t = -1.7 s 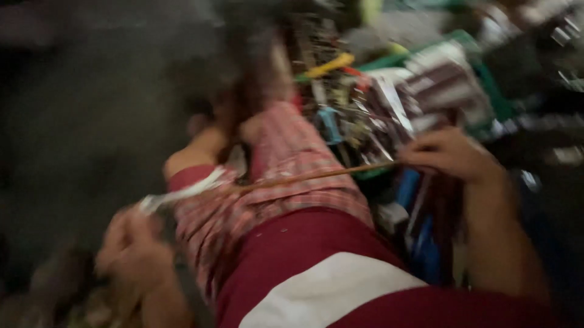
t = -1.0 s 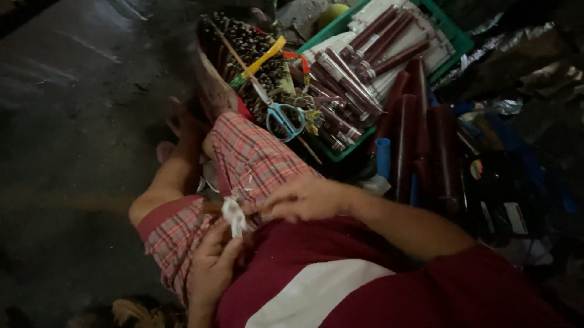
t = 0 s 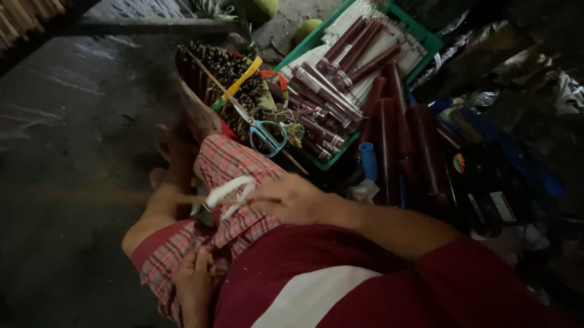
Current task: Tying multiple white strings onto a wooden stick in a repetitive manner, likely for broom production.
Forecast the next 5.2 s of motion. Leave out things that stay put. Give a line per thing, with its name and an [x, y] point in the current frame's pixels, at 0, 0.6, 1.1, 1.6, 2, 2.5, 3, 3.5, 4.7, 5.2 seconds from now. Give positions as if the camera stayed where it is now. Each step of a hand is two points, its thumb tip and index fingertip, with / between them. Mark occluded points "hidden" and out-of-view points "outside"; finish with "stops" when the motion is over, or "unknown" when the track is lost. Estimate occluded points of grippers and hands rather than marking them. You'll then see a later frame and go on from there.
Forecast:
thin wooden stick: [169, 198] [176, 266] outside [203, 208] [194, 211] [178, 235] [157, 266] [127, 312] [115, 110] [105, 113]
bundle of white strings: [232, 191] [234, 208] outside [246, 179] [239, 178] [228, 199] [214, 223] [197, 255] [84, 110] [98, 140]
left hand: [203, 250]/[213, 262] [218, 281]/[227, 273] unknown
right hand: [254, 206]/[244, 205] [229, 224]/[208, 222] outside [257, 246]/[250, 248] [300, 242]/[293, 244] unknown

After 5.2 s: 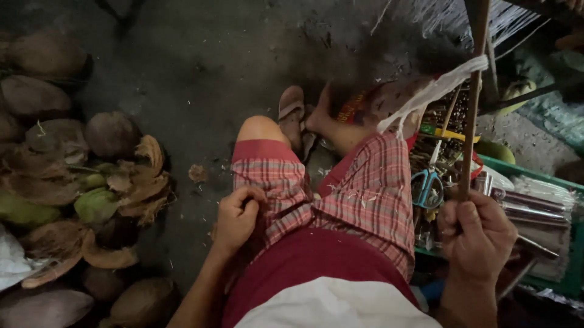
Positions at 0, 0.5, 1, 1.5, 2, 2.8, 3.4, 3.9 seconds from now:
thin wooden stick: [474, 91] [464, 87] [482, 99] [482, 108] [354, 93] [312, 83] outside outside
bundle of white strings: [433, 91] [422, 96] [439, 117] [442, 111] [371, 131] [356, 145] outside outside
left hand: [252, 202]/[262, 203] [258, 205]/[268, 205] [268, 194]/[271, 190] [258, 188]/[259, 171] [258, 185]/[256, 170] [253, 185]/[251, 170] [268, 136]/[263, 123] [260, 127]/[262, 134]
right hand: [465, 200]/[456, 192] [459, 202]/[452, 191] [442, 213]/[431, 203] [447, 214]/[439, 201] [390, 221]/[388, 200] [385, 210]/[382, 190] outside outside

